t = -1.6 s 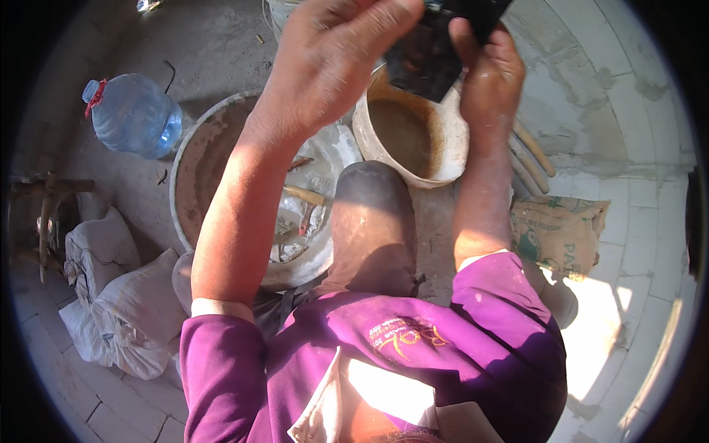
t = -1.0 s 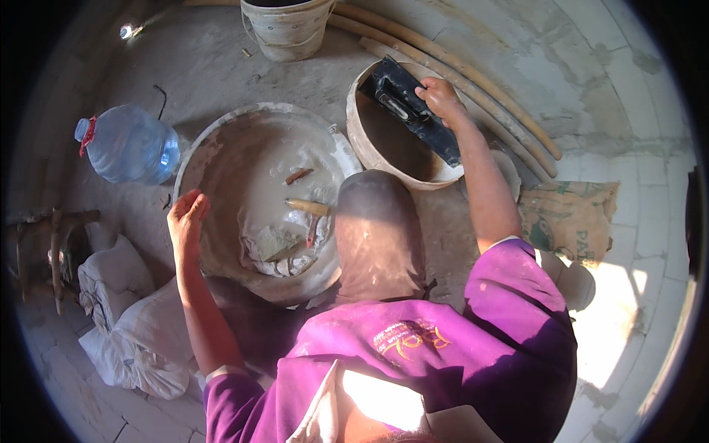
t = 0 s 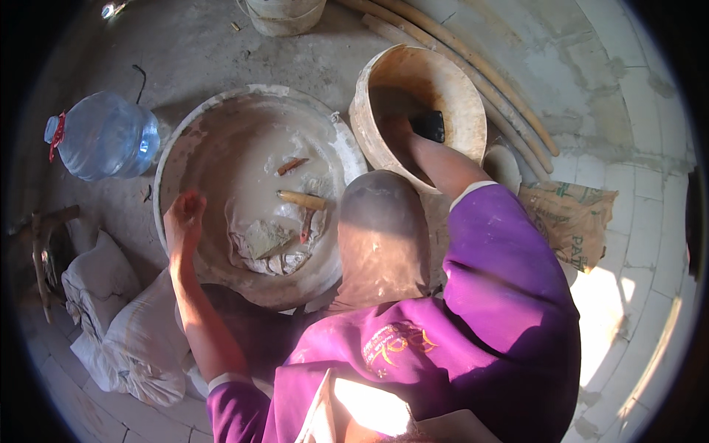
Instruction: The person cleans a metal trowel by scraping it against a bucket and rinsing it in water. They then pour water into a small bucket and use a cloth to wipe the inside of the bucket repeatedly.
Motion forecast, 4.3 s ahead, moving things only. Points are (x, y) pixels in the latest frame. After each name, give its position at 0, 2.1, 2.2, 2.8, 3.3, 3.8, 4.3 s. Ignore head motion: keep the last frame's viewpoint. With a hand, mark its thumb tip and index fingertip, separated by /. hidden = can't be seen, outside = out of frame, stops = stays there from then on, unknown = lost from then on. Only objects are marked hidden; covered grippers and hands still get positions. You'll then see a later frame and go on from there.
black rectangular trowel: (427, 126) (390, 31) (360, 25) (172, 167) (193, 162) (200, 169) (216, 167)
left hand: (202, 199)/(193, 195) (209, 155)/(187, 126) (201, 145)/(178, 112) (124, 181)/(119, 167) (162, 141)/(154, 140) (173, 160)/(169, 139) (111, 139)/(159, 122)
right hand: (376, 133)/(380, 125) (409, 52)/(403, 22) (383, 54)/(375, 14) (184, 184)/(180, 159) (188, 162)/(188, 134) (189, 158)/(191, 137) (208, 140)/(217, 132)

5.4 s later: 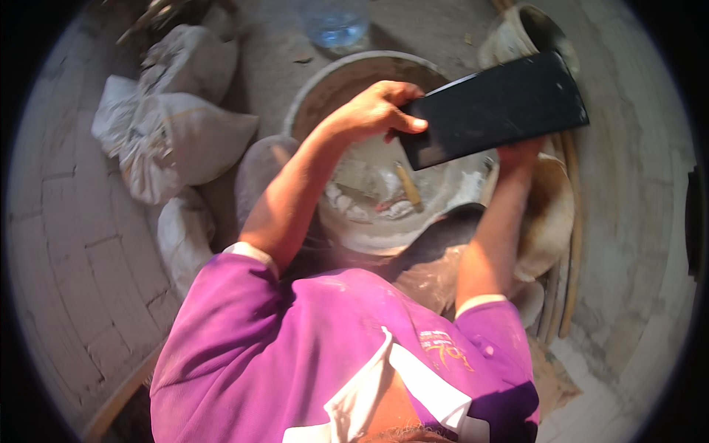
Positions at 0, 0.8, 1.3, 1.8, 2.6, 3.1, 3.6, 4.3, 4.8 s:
black rectangular trowel: (493, 109) (108, 137) (134, 140) (135, 133) (144, 140) stops
small reddish plaster-coated pail: (528, 302) (528, 302) (528, 302) (528, 302) (528, 302) (520, 303) (587, 285) (388, 120) (373, 135)
left hand: (426, 128)/(424, 114) (110, 166)/(102, 169) (152, 162)/(142, 155) (150, 129)/(126, 127) (358, 82)/(365, 65) (356, 110)/(355, 99) (363, 98)/(361, 87) (387, 49)/(375, 58) (362, 137)/(364, 124)
right hand: (548, 111)/(524, 89) (467, 98)/(470, 100) (424, 124)/(435, 121) (385, 152)/(380, 147) (545, 297)/(548, 303) (495, 296)/(501, 302) (602, 302)/(594, 304) (382, 122)/(387, 122) (387, 144)/(399, 140)

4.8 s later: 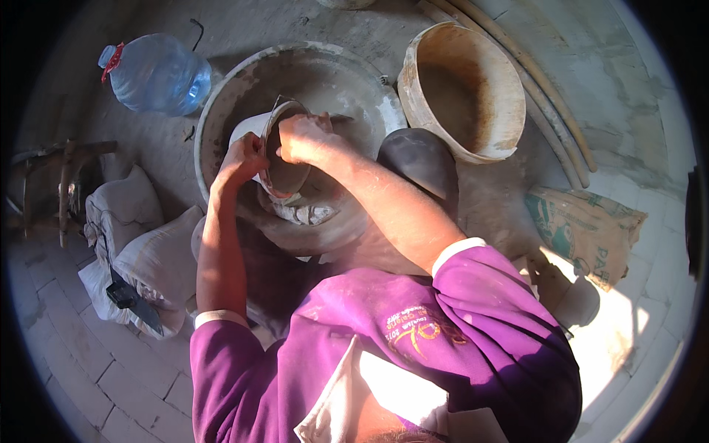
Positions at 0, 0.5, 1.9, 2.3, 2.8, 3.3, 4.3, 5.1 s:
large rust-stained white bucket: (462, 93) (462, 93) (462, 93) (462, 93) (462, 93) (462, 93) (455, 97) (440, 66)
small reddish plaster-coated pail: (271, 150) (271, 110) (269, 126) (278, 118) (273, 115) (260, 130) (272, 141) (277, 129)
left hand: (265, 160)/(258, 148) (241, 142)/(231, 142) (281, 180)/(275, 180) (258, 105)/(256, 98) (251, 145)/(242, 125) (246, 163)/(243, 163) (248, 159)/(243, 165) (399, 74)/(392, 71)
right hand: (283, 150)/(291, 135) (273, 129)/(287, 115) (287, 113)/(302, 99) (285, 102)/(302, 88) (285, 108)/(300, 94) (287, 106)/(300, 92) (507, 114)/(512, 122) (503, 61)/(505, 64)

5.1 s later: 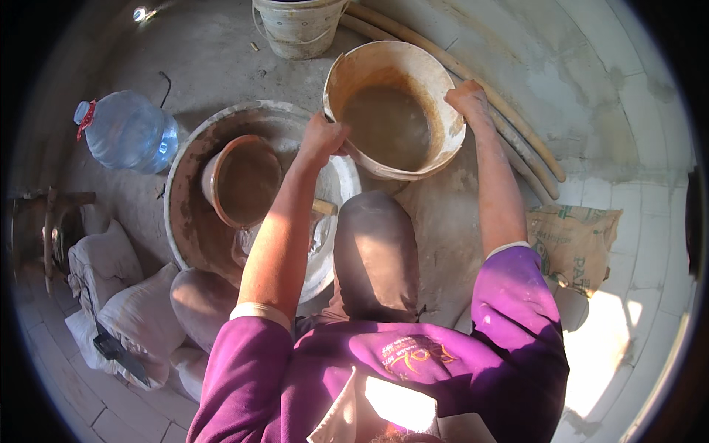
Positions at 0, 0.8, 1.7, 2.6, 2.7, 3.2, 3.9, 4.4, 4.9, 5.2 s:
large rust-stained white bucket: (393, 111) (349, 100) (332, 119) (350, 102) (350, 101) (347, 97) (336, 99) (343, 99) (379, 92) (440, 116)
left hand: (351, 125)/(346, 122) (323, 160)/(324, 144) (327, 172)/(329, 164) (322, 162)/(313, 159) (320, 161)/(313, 161) (313, 168)/(314, 169) (346, 187)/(349, 189) (335, 183)/(337, 182) (330, 139)/(331, 124) (389, 134)/(380, 120)
right hand: (456, 96)/(458, 98) (392, 36)/(393, 33) (331, 66)/(340, 48) (303, 98)/(322, 76) (294, 102)/(315, 78) (266, 119)/(284, 98) (246, 145)/(260, 125) (244, 160)/(259, 139) (446, 82)/(458, 79) (496, 127)/(500, 130)

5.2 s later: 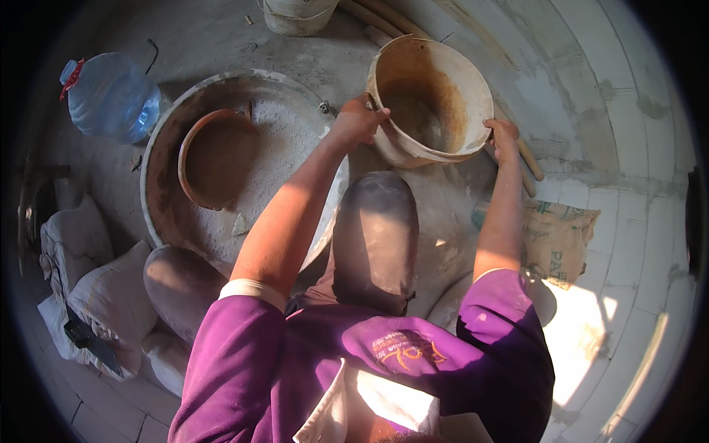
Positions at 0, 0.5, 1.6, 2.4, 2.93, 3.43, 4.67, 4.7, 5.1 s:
large rust-stained white bucket: (429, 103) (371, 121) stops
small reddish plaster-coated pail: (218, 158) (219, 157) (208, 167) (203, 162) (206, 165) (200, 163) (209, 186) (210, 181) (207, 175)
white cloth rag: hidden hidden (280, 194) (227, 158) (293, 143) (268, 167) (210, 162) (214, 167) (253, 152)
left hand: (379, 114)/(370, 100) (193, 154)/(182, 144) (177, 158)/(179, 157) (164, 162)/(167, 164) (171, 144)/(172, 160) (169, 144)/(168, 161) (189, 160)/(195, 164) (190, 161)/(196, 163) (187, 153)/(190, 155)
right hand: (483, 120)/(486, 122) (463, 56)/(470, 51) (281, 167)/(287, 165) (307, 92)/(300, 96) (298, 158)/(287, 133) (318, 141)/(329, 129) (198, 138)/(202, 139) (203, 145)/(208, 146) (217, 184)/(212, 159)

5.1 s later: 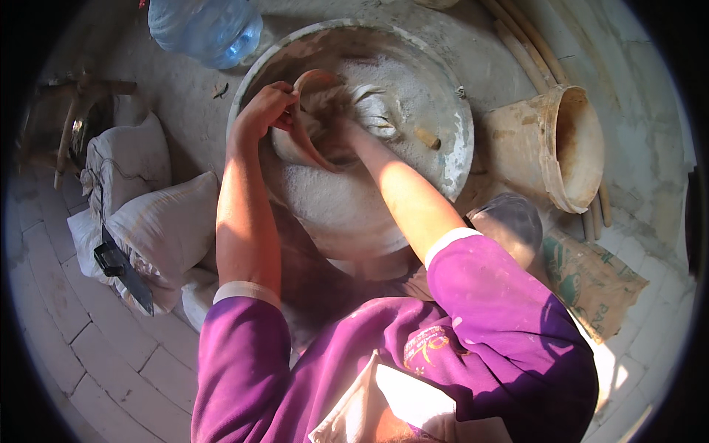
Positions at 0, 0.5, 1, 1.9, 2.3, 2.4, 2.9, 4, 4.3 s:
small reddish plaster-coated pail: (314, 122) (315, 127) (319, 120) (328, 117) (333, 118) (331, 113) (314, 116) (325, 122) (323, 121)
white cloth rag: (366, 111) (332, 116) (311, 83) (318, 128) (344, 82) (330, 86) (302, 109) (308, 138) (306, 97)
left hand: (296, 93)/(297, 96) (262, 58)/(297, 79) (271, 59)/(302, 83) (260, 59)/(308, 80) (309, 72)/(302, 91) (307, 73)/(296, 84) (281, 73)/(281, 80) (290, 80)/(291, 86) (287, 80)/(288, 86)
right hand: (316, 133)/(315, 105) (337, 102)/(349, 92) (311, 81)/(313, 79) (299, 90)/(300, 89) (344, 59)/(363, 57) (323, 77)/(348, 68) (302, 95)/(300, 97) (300, 97)/(290, 95) (300, 73)/(296, 80)

